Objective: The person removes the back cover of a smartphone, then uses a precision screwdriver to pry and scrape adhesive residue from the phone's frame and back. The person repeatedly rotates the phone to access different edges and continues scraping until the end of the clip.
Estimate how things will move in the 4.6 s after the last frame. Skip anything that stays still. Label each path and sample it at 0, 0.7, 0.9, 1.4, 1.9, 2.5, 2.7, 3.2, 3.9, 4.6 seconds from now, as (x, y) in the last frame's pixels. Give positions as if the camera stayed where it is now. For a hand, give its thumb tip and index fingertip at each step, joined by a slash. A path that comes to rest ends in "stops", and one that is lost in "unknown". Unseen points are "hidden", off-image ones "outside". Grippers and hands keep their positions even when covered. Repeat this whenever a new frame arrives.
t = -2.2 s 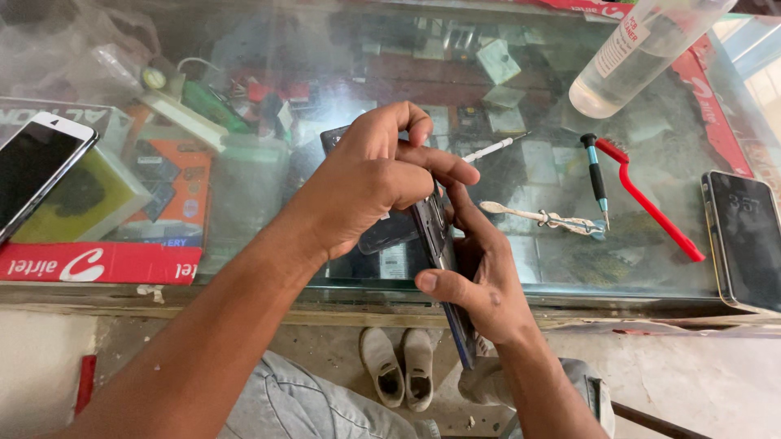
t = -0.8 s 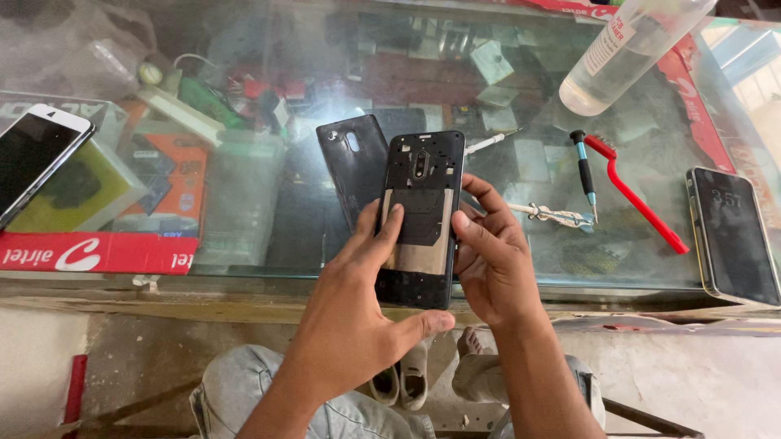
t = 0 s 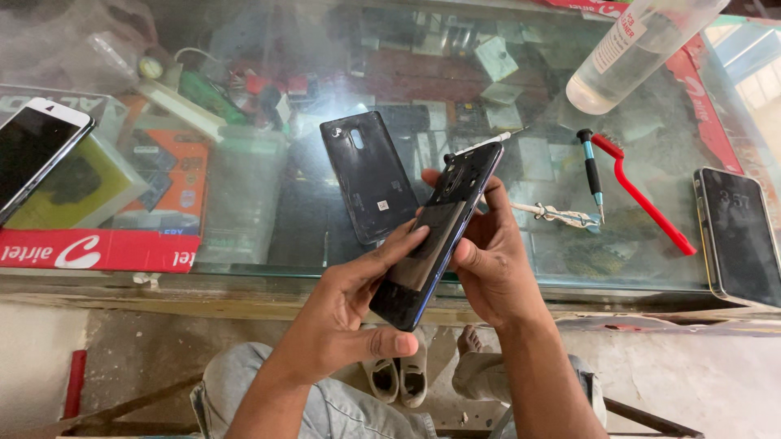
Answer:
dark blue smartphone with exposed back: (439, 234) (453, 224) (451, 219) (437, 217) (421, 215) (402, 280) (361, 260) (359, 242) (430, 263) (434, 258)
black phone back cover: (370, 177) (370, 177) (370, 177) (370, 177) (370, 177) (370, 177) (370, 177) (311, 127) (320, 141) (320, 141)
black and teal precision screwdriver: (592, 174) (592, 174) (592, 174) (592, 174) (592, 174) (592, 174) (592, 174) (592, 174) (623, 158) (539, 299)
left hand: (411, 347)/(424, 236) (401, 308)/(408, 267) (379, 285)/(395, 253) (358, 254)/(375, 233) (349, 237)/(349, 223) (392, 261)/(326, 202) (353, 233)/(326, 168) (380, 239)/(350, 117) (456, 276)/(426, 161) (472, 281)/(433, 163)
right hand: (463, 248)/(463, 174) (453, 229)/(460, 175) (447, 229)/(464, 193) (451, 221)/(459, 195) (443, 224)/(448, 205) (402, 310)/(448, 313) (459, 286)/(442, 280) (339, 254)/(329, 211) (620, 172)/(636, 167) (495, 266)/(511, 253)

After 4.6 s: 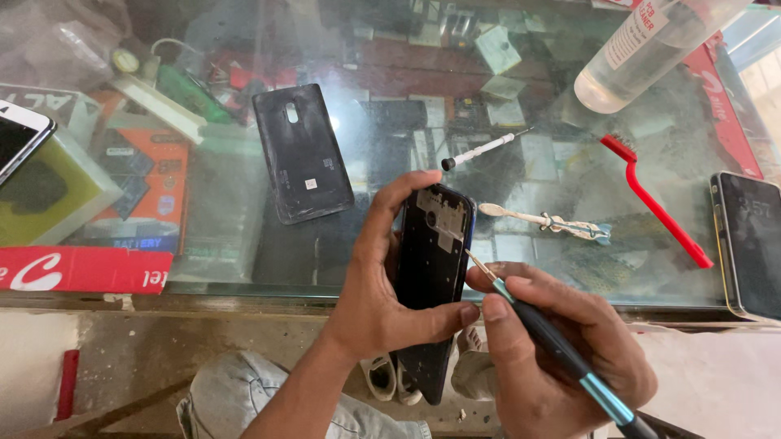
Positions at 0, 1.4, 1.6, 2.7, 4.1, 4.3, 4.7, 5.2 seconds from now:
dark blue smartphone with exposed back: (432, 287) (433, 280) (436, 281) (434, 277) (427, 286) (425, 282) (468, 281) (442, 296)
black and teal precision screwdriver: (555, 348) (519, 350) (520, 341) (536, 323) (529, 331) (545, 331) (580, 291) (537, 293)
left hand: (476, 314)/(431, 177) (480, 302)/(429, 183) (484, 293)/(437, 184) (489, 295)/(431, 184) (475, 305)/(422, 193) (481, 302)/(424, 182) (442, 272)/(443, 199) (421, 272)/(455, 179)
right hand: (501, 296)/(519, 283) (484, 271)/(506, 286) (487, 267)/(508, 283) (495, 250)/(524, 259) (490, 252)/(514, 274) (491, 253)/(513, 267) (499, 256)/(542, 260) (467, 242)/(521, 242)

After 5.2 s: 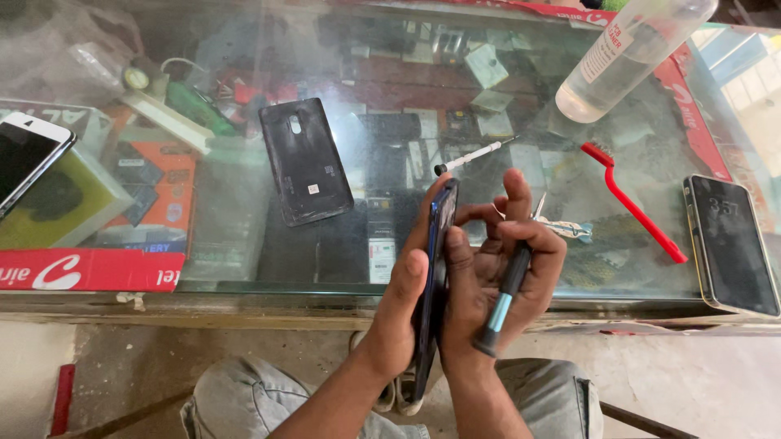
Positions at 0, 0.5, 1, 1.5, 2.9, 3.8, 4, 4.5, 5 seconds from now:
dark blue smartphone with exposed back: (434, 283) (435, 270) (439, 273) (451, 274) (454, 292) (473, 284) (473, 283) (468, 286) (486, 287)
black and teal precision screwdriver: (515, 271) (569, 363) (545, 370) (544, 365) (555, 179) stops
left hand: (414, 256)/(445, 180) (453, 279)/(423, 199) (460, 301)/(422, 202) (474, 304)/(440, 198) (480, 355)/(457, 203) (439, 268)/(456, 205) (446, 257)/(452, 199) (428, 244)/(433, 211) (452, 264)/(463, 203)
right hand: (456, 235)/(504, 232) (533, 302)/(538, 278) (504, 313)/(523, 319) (506, 306)/(518, 325) (543, 182)/(559, 167) (476, 342)/(433, 257) (478, 338)/(435, 260) (476, 342)/(436, 242) (525, 345)/(455, 279)

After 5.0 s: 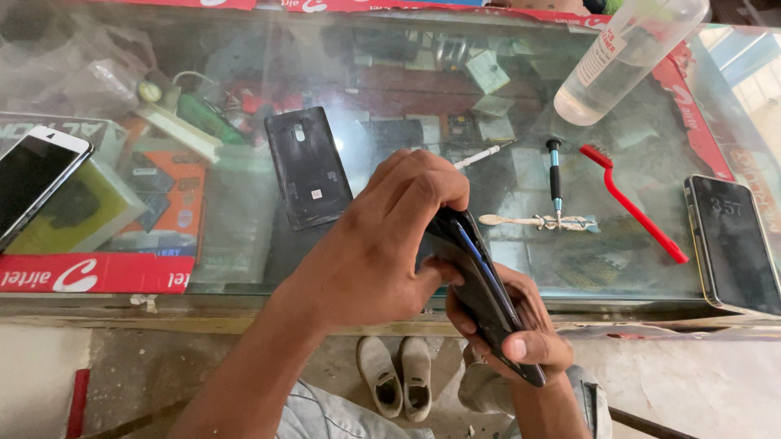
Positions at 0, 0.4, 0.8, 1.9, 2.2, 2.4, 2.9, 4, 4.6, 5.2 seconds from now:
dark blue smartphone with exposed back: (481, 285) (491, 285) (501, 287) (422, 266) (416, 269) (419, 268) (436, 266) (453, 219) stops
left hand: (447, 263)/(453, 203) (461, 268)/(479, 194) (474, 284)/(475, 182) (361, 318)/(387, 279) (347, 331)/(358, 313) (345, 322)/(355, 308) (366, 325)/(399, 285) (411, 283)/(417, 238) (410, 295)/(399, 266) (401, 299)/(383, 290)
right hand: (518, 341)/(453, 279) (537, 338)/(459, 265) (538, 368)/(480, 250) (415, 267)/(418, 219) (422, 261)/(409, 240) (428, 261)/(415, 248) (420, 238)/(445, 212) (495, 211)/(433, 192) (465, 227)/(449, 185) (444, 238)/(455, 175)

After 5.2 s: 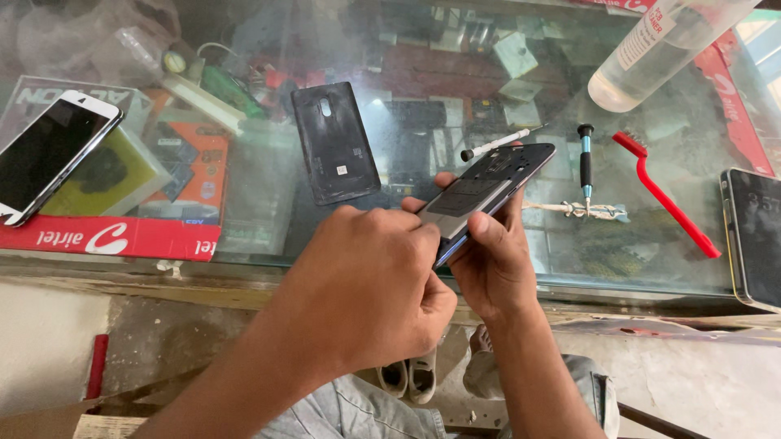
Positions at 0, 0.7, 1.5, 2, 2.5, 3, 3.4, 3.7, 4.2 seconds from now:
dark blue smartphone with exposed back: (481, 200) (479, 202) (471, 204) (465, 205) (461, 205) (478, 187) (472, 182) (493, 171) hidden
left hand: (430, 277)/(411, 267) (416, 279)/(406, 264) (403, 263)/(396, 249) (412, 275)/(403, 253) (452, 235)/(445, 207) (459, 211)/(443, 206) (490, 192)/(513, 134) (462, 196)/(479, 170) (490, 209)/(494, 179)
right hand: (475, 218)/(486, 157) (446, 243)/(528, 145) (425, 251)/(529, 143) (420, 256)/(527, 140) (417, 245)/(521, 141) (423, 229)/(527, 153) (410, 251)/(506, 136) (397, 255)/(464, 159) (413, 237)/(441, 204)

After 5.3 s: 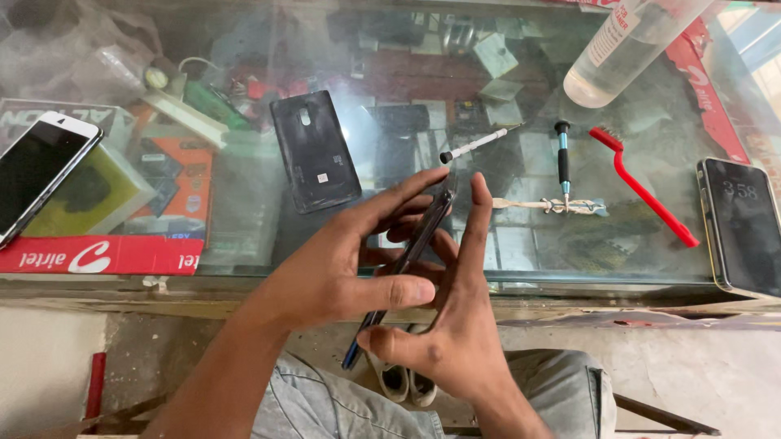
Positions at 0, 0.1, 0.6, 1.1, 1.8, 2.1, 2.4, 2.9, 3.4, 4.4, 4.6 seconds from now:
dark blue smartphone with exposed back: (403, 268) (411, 281) (419, 290) (421, 302) (425, 312) (424, 300) (425, 309) (419, 324) (422, 336) (412, 338) (425, 311)
black and teal precision screwdriver: (564, 166) (564, 166) (564, 166) (564, 166) (567, 150) (610, 258) (578, 305) (573, 291) (598, 301) (573, 326) (577, 329)
left hand: (418, 294)/(439, 175) (415, 316)/(436, 196) (427, 305)/(433, 220) (431, 317)/(444, 229) (432, 335)/(444, 239) (437, 317)/(441, 234) (439, 330)/(443, 240) (439, 347)/(441, 256) (442, 366)/(449, 271) (453, 342)/(458, 274) (450, 321)/(460, 274)
right hand: (375, 332)/(486, 178) (382, 344)/(490, 190) (400, 352)/(471, 216) (410, 361)/(464, 248) (555, 148)/(572, 144) (605, 260)/(639, 243) (513, 293)/(557, 281) (502, 302)/(526, 276) (539, 309)/(565, 279) (510, 327)/(540, 294) (507, 328)/(539, 295)

